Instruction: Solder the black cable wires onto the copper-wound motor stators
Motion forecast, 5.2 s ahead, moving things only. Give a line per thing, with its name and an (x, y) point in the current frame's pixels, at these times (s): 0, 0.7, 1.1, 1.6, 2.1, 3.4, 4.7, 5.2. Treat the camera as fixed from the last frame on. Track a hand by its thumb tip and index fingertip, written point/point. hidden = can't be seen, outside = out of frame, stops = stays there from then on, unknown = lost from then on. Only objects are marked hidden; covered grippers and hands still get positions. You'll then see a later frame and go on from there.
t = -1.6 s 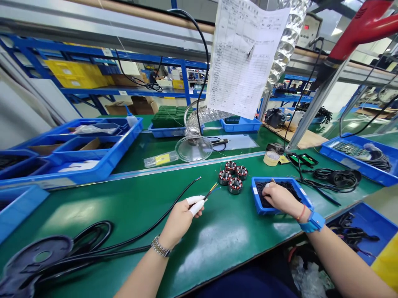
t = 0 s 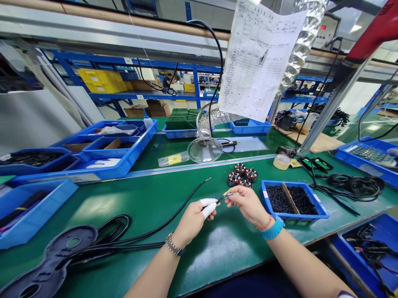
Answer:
blue bin of black sleeves: (292, 201) (290, 201) (291, 200) (262, 142) (252, 145) (254, 148) stops
black cable with stripped wires: (152, 245) (168, 237) (174, 235) (170, 225) (177, 212) (225, 209) stops
black cable with stripped wires: (155, 231) (155, 231) (155, 231) (155, 231) (162, 233) (223, 208) stops
left hand: (216, 205)/(220, 209) (213, 209)/(212, 193) (215, 211)/(215, 197) (214, 209)/(214, 194) (212, 218)/(217, 216) (236, 184)/(233, 175) (233, 178)/(230, 179) (237, 175)/(233, 175)
right hand: (228, 197)/(227, 196) (312, 219)/(304, 212) (315, 214)/(313, 219) (274, 150)/(273, 150) (259, 151)/(258, 146) (246, 181)/(244, 175) (237, 192)/(236, 178) (238, 192)/(237, 178)

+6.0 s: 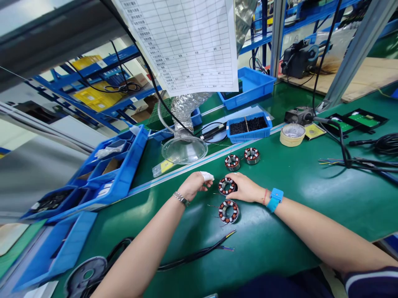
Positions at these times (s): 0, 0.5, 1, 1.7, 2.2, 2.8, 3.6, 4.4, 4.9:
left hand: (215, 179)/(214, 181) (215, 182)/(210, 188) (216, 183)/(211, 189) (213, 190)/(213, 194) (212, 202)/(210, 204) (216, 208)/(219, 206) (212, 221)/(210, 214) (215, 196)/(212, 203) (218, 200)/(215, 203)
right hand: (227, 199)/(225, 180) (227, 199)/(225, 180) (227, 199)/(225, 180) (225, 191)/(225, 172) (230, 228)/(223, 202) (230, 228)/(226, 202) stops

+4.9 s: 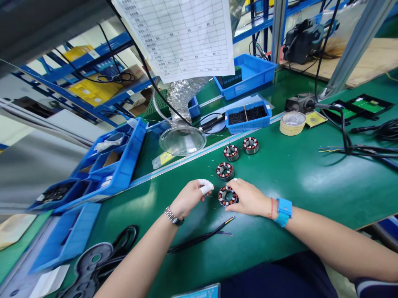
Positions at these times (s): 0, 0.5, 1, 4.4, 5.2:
gray soldering iron: hidden hidden hidden (319, 112) (361, 123)
thin solder wire: hidden hidden hidden (153, 224) (112, 211)
left hand: (217, 187)/(214, 191) (213, 195)/(208, 201) (214, 198)/(211, 206) (144, 234)/(149, 227) (162, 218)/(169, 207)
right hand: (228, 211)/(227, 190) (227, 210)/(227, 189) (228, 209)/(228, 189) (317, 94)/(310, 98) (334, 119)/(342, 118)

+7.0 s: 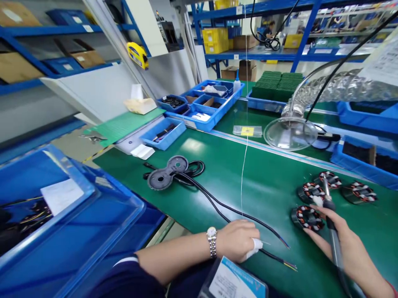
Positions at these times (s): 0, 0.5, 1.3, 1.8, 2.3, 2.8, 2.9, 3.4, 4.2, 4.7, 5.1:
black cable with stripped wires: (229, 208) (223, 207) (223, 205) (230, 204) (240, 209) (237, 212) (235, 211) (237, 208) (236, 193) stops
copper-wound motor stator: (311, 193) (311, 194) (313, 225) (320, 229) (328, 232) (331, 237) (331, 232) (330, 230) (315, 219) stops
gray soldering iron: (333, 232) (343, 217) (353, 248) (352, 245) (365, 250) (365, 255) (367, 248) (353, 244) (397, 258) outside outside
thin solder wire: (243, 170) (242, 168) (250, 159) (258, 165) (270, 165) (270, 163) (269, 163) (268, 162) (268, 155) stops
left hand: (258, 255)/(255, 250) (266, 225)/(265, 227) (282, 213)/(280, 217) (291, 215)/(295, 217) (313, 230)/(318, 229) (309, 218)/(302, 228) (308, 220)/(301, 228) (310, 217)/(299, 222) (300, 201)/(294, 204) stops
right hand: (306, 231)/(315, 208) (324, 211)/(328, 191) (331, 239)/(333, 220) (325, 231)/(328, 214) (323, 231)/(334, 211) (325, 233)/(335, 215) (329, 232)/(340, 213) (325, 227)/(330, 211) (358, 233)/(353, 217) (353, 229)/(346, 221) (349, 226)/(342, 219)

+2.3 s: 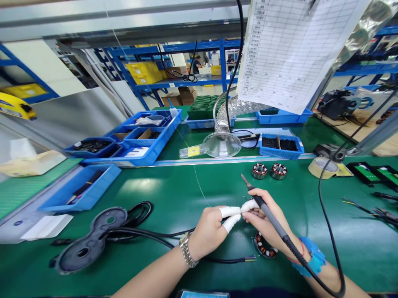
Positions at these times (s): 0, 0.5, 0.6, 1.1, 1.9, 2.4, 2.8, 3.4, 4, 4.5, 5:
black cable with stripped wires: (174, 234) (171, 239) (170, 239) (170, 236) (173, 222) (174, 222) (174, 221) (176, 220) stops
copper-wound motor stator: (257, 212) (258, 214) (256, 211) (254, 210) (251, 205) stops
gray soldering iron: (269, 214) (269, 217) (268, 211) (261, 213) (284, 208) (289, 204) (288, 203) stops
thin solder wire: (197, 179) (198, 177) (197, 178) (195, 177) (203, 169) stops
left hand: (239, 217)/(245, 214) (235, 209)/(236, 219) (236, 211)/(235, 220) (237, 208)/(234, 216) (237, 197)/(235, 201) stops
right hand: (246, 214)/(249, 194) (247, 215)/(250, 198) (248, 213)/(250, 195) (247, 210)/(245, 196) (266, 203)/(261, 193) (268, 200)/(264, 197) (266, 199)/(262, 196) stops

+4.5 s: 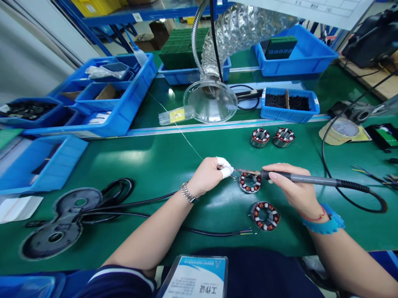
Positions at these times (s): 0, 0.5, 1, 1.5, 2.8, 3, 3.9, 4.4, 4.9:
black cable with stripped wires: (160, 198) (161, 197) (160, 197) (142, 211) (132, 222) (137, 219) (141, 217) stops
gray soldering iron: (300, 179) (301, 178) (298, 180) (257, 189) (262, 187) (260, 189) (310, 203) (306, 200) (307, 199)
thin solder wire: (187, 138) (187, 138) (186, 138) (176, 142) (167, 150) (183, 144) stops
left hand: (233, 170)/(230, 175) (233, 171)/(230, 175) (234, 171)/(231, 174) (234, 178)/(232, 185) (232, 188)/(233, 189) (232, 183)/(231, 186) (228, 184)/(228, 188) stops
right hand: (269, 174)/(264, 170) (272, 174)/(265, 170) (276, 170)/(274, 158) (240, 185)/(234, 175) (238, 187)/(238, 170) (241, 186)/(238, 171) (276, 194)/(269, 188) (271, 193)/(264, 187) (271, 193)/(263, 187)

